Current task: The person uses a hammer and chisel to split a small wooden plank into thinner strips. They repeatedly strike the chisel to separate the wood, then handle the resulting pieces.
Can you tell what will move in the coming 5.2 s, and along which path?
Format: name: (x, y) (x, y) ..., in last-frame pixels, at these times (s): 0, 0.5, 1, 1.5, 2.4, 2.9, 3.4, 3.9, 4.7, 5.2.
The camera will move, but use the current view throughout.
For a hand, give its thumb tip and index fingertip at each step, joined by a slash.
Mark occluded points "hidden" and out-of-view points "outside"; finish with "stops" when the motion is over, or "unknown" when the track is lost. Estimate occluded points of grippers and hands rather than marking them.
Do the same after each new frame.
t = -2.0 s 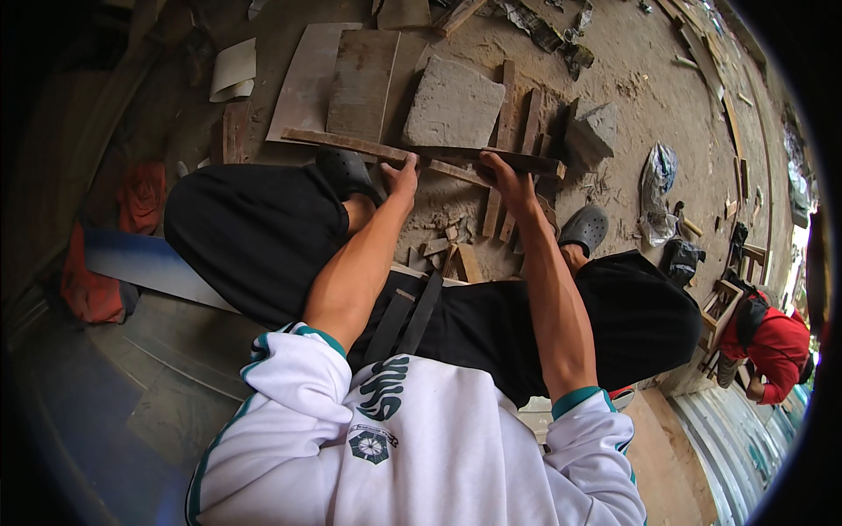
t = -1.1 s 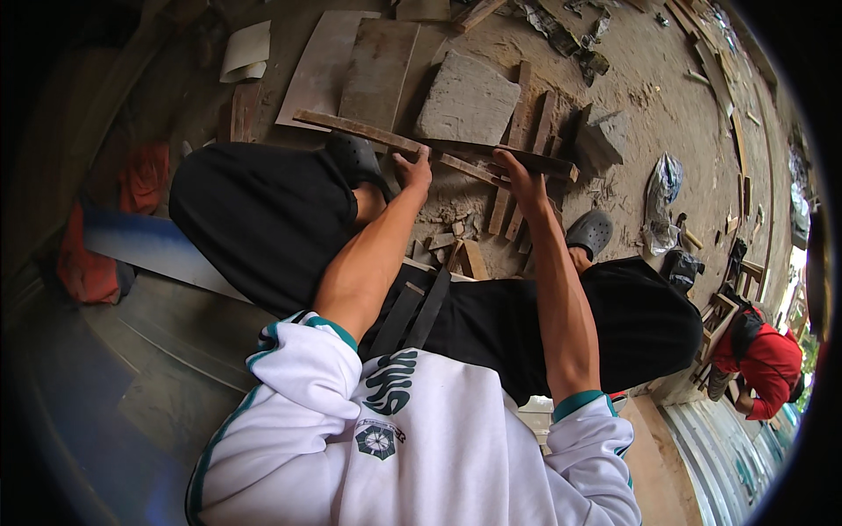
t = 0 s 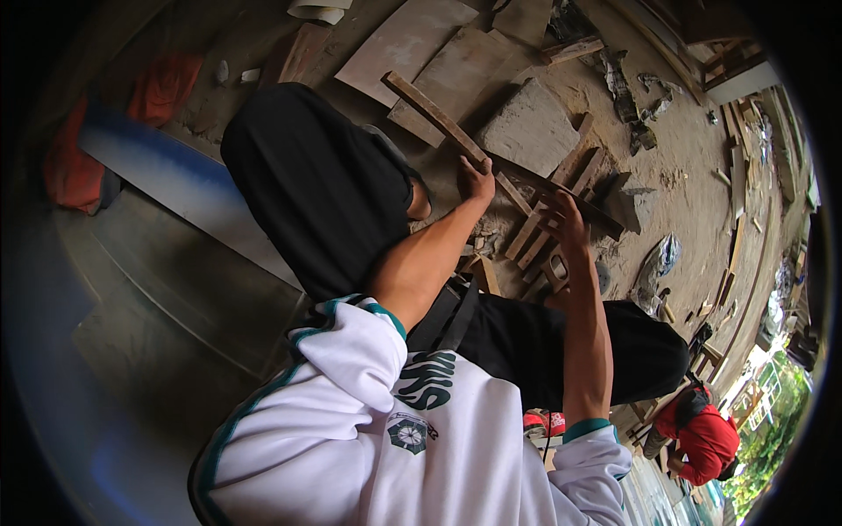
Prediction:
long brown wooden slat: (463, 141) (462, 139) (459, 142) (467, 129) (500, 132) (498, 134) (522, 145) (538, 146) (531, 148) (518, 134)
dark wooden slat: (549, 188) (551, 189) (552, 186) (555, 173) (555, 190) (549, 191) (571, 184) (579, 180) (589, 175) (578, 138)
left hand: (489, 154)/(458, 152) (491, 156)/(455, 153) (488, 156)/(446, 149) (489, 145)/(458, 137) (510, 158)/(480, 124) (511, 159)/(488, 128) (539, 159)/(498, 130) (548, 162)/(516, 161) (547, 186)/(531, 187) (539, 161)/(525, 161)
right hand: (563, 193)/(554, 190) (563, 193)/(555, 189) (558, 192)/(549, 186) (581, 172)/(567, 169) (589, 192)/(571, 193) (589, 193)/(563, 196) (521, 195)/(525, 178) (549, 198)/(545, 188) (550, 201)/(552, 190) (544, 196)/(558, 175)

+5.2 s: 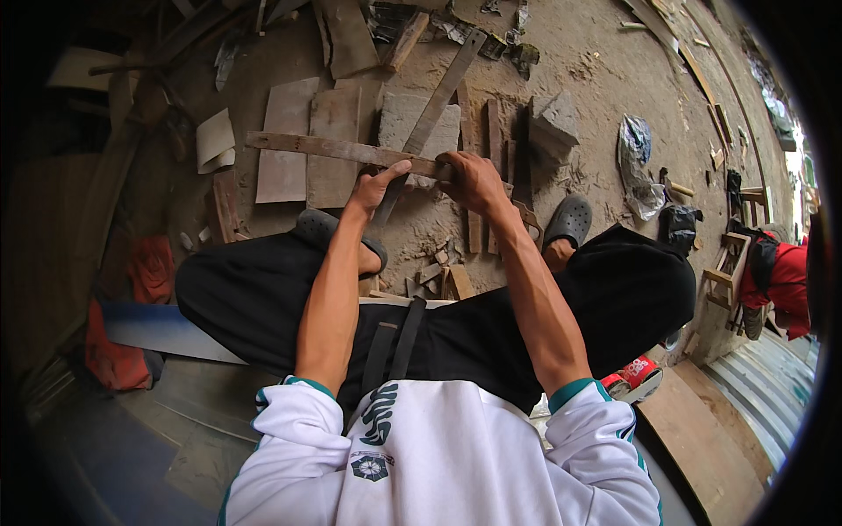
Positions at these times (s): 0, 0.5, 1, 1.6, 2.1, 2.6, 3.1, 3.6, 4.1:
long brown wooden slat: (382, 156) (378, 158) (383, 159) (398, 158) (400, 170) (406, 162) (409, 167) stops
dark wooden slat: (432, 116) (434, 113) (430, 111) (434, 112) (442, 131) stops
left hand: (409, 164)/(409, 170) (408, 166)/(408, 170) (407, 164)/(406, 168) (420, 160)/(423, 163) (425, 173)/(427, 181) (427, 161)/(430, 169) (428, 166)/(429, 172) (428, 167)/(408, 181) (422, 170)/(417, 158)
right hand: (444, 186)/(442, 159) (444, 182)/(441, 156) (437, 168)/(442, 149) (437, 162)/(428, 163) (437, 171)/(431, 173) (434, 163)/(432, 169) (436, 167)/(442, 177) (436, 169)/(450, 183) (434, 169)/(444, 180)

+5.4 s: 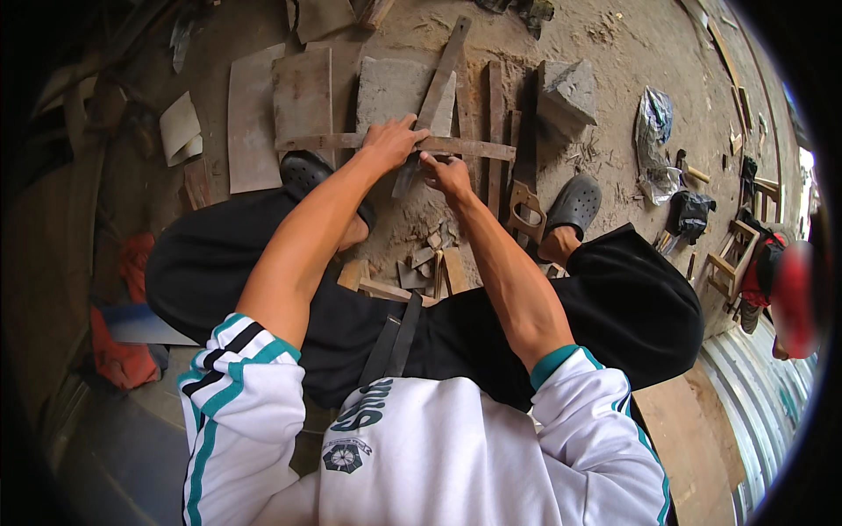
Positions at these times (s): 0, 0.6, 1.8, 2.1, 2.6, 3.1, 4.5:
long brown wooden slat: (397, 142) (396, 145) (403, 119) stops
dark wooden slat: (433, 103) (428, 100) (428, 80) stops
hand saw with wooden handle: (526, 158) (526, 158) (524, 160) (523, 151) (527, 124) (528, 127) (600, 191)
left hand: (413, 147)/(428, 133) (411, 149)/(425, 133) (418, 123)/(429, 107) stops
right hand: (422, 153)/(426, 160) (395, 196)/(421, 166) (516, 203)/(541, 195) (531, 209)/(539, 195) (541, 181)/(555, 172) (524, 190)/(554, 179) (564, 226)/(575, 235)

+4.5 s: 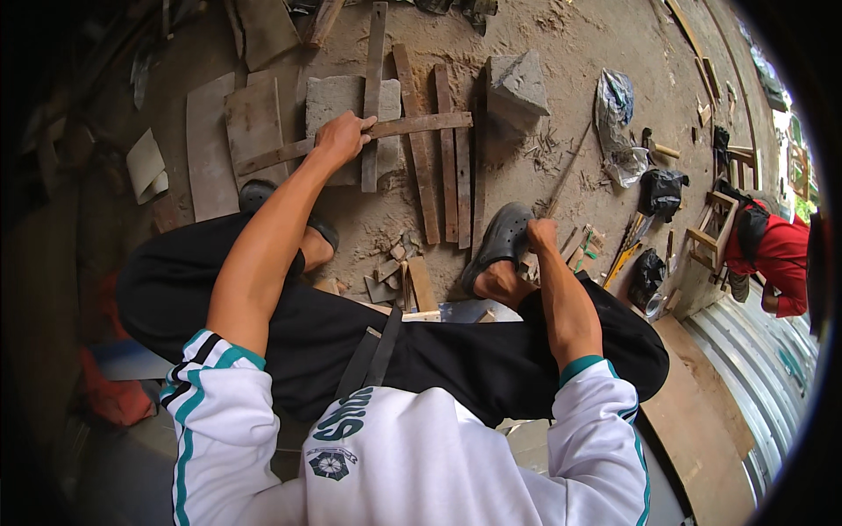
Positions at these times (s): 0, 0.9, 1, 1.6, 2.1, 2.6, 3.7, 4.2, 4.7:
long brown wooden slat: (354, 133) (340, 132) (338, 135) (343, 134) (351, 135) (348, 128) (322, 101) (289, 57) (367, 53)
dark wooden slat: (372, 92) (372, 92) (372, 92) (371, 88) (376, 85) (364, 95) (384, 57) (414, 48) (495, 96)
left hand: (367, 138)/(375, 119) (370, 133)/(375, 118) (369, 134)/(373, 118) (367, 133)/(345, 146) (371, 135)/(367, 149) (372, 136)/(355, 151) (351, 122)/(354, 116) (290, 104)/(285, 97) (341, 154)/(337, 170)
right hand: (532, 220)/(544, 227) (440, 137)/(434, 117) (440, 136)/(434, 118) (433, 139)/(430, 118) (377, 139)/(388, 123) (378, 137)/(385, 123) (361, 133)/(369, 98) (338, 101)/(351, 79) (412, 123)/(424, 105)

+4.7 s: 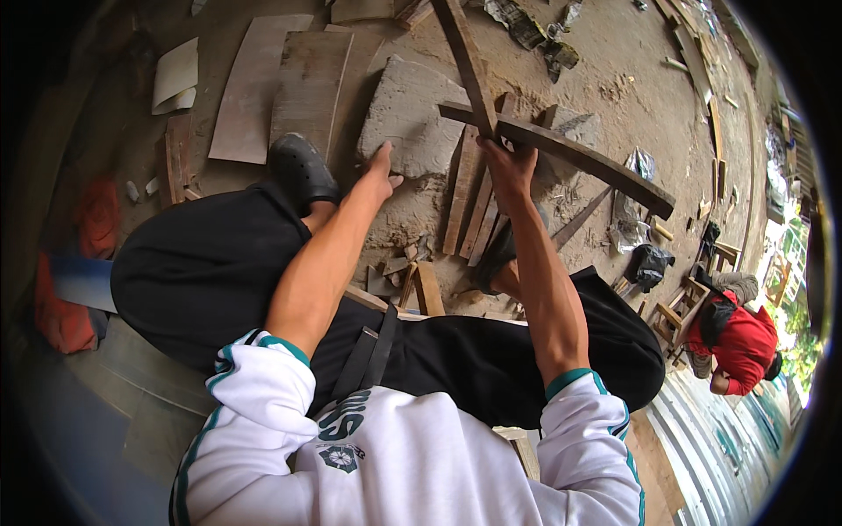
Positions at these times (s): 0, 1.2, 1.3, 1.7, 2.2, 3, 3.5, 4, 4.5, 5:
long brown wooden slat: (467, 59) (377, 111) (380, 106) (394, 113) (392, 111) (405, 117) (407, 104) (409, 105) (400, 112) (376, 119)
dark wooden slat: (563, 147) (469, 185) (472, 184) (474, 203) (412, 208) (481, 198) (483, 189) (482, 192) (470, 193) (434, 199)
flat square concrete block: (413, 118) (440, 59) stops
left hand: (391, 140)/(375, 153) (396, 144)/(394, 148) (403, 145)/(395, 143) (406, 147)/(390, 144) (403, 150)/(391, 146) (416, 153)/(400, 138) (413, 148)/(395, 131) (415, 152)/(396, 132) (406, 152)/(393, 136) (390, 147)/(380, 142)
right hand: (481, 140)/(495, 128) (400, 153)/(422, 145) (400, 158)/(421, 144) (427, 170)/(425, 143) (407, 190)/(420, 156) (450, 152)/(436, 159) (448, 146)/(434, 151) (444, 148)/(428, 152) (436, 149)/(425, 162) (415, 155)/(408, 164)

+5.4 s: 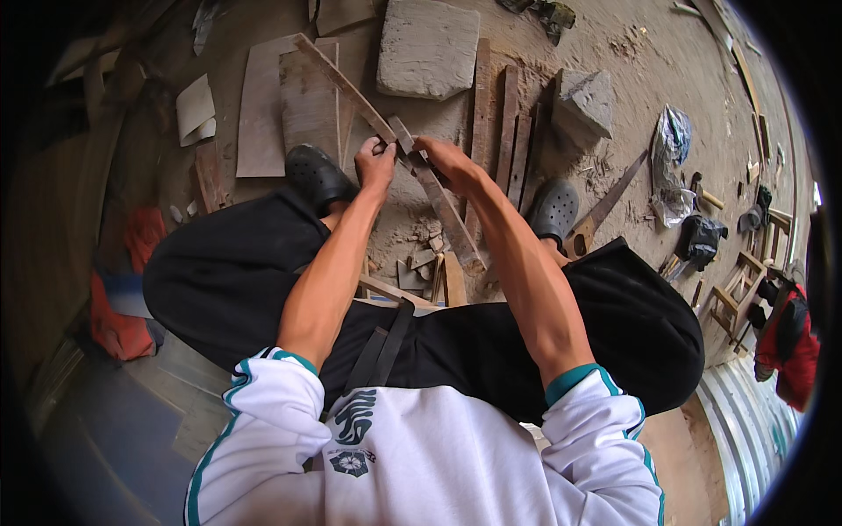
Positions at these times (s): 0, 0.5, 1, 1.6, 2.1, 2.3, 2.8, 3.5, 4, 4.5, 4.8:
long brown wooden slat: (384, 131) (381, 126) (380, 122) (381, 109) (379, 111) (385, 107) (392, 105) (385, 111) (385, 124) (382, 122) (394, 125)
dark wooden slat: (432, 188) (428, 190) (425, 177) (442, 167) (456, 169) (467, 167) (473, 169) (455, 180) (434, 184) (409, 201) (376, 205)
left hand: (394, 143)/(391, 141) (392, 137)/(388, 136) (388, 133)/(379, 130) (403, 136)/(388, 134) (407, 136)/(393, 137) (411, 137)/(396, 135) (408, 139)/(401, 134) (402, 143)/(397, 138) (392, 142)/(384, 136) (391, 133)/(382, 137) (407, 133)/(382, 134)
right hand: (418, 145)/(410, 155) (416, 142)/(408, 152) (410, 128)/(402, 142) (417, 126)/(414, 136) (423, 132)/(418, 133) (431, 132)/(426, 137) (433, 132)/(426, 140) (419, 139)/(415, 144) (412, 140)/(410, 153) (417, 140)/(410, 148) (413, 146)/(401, 153)

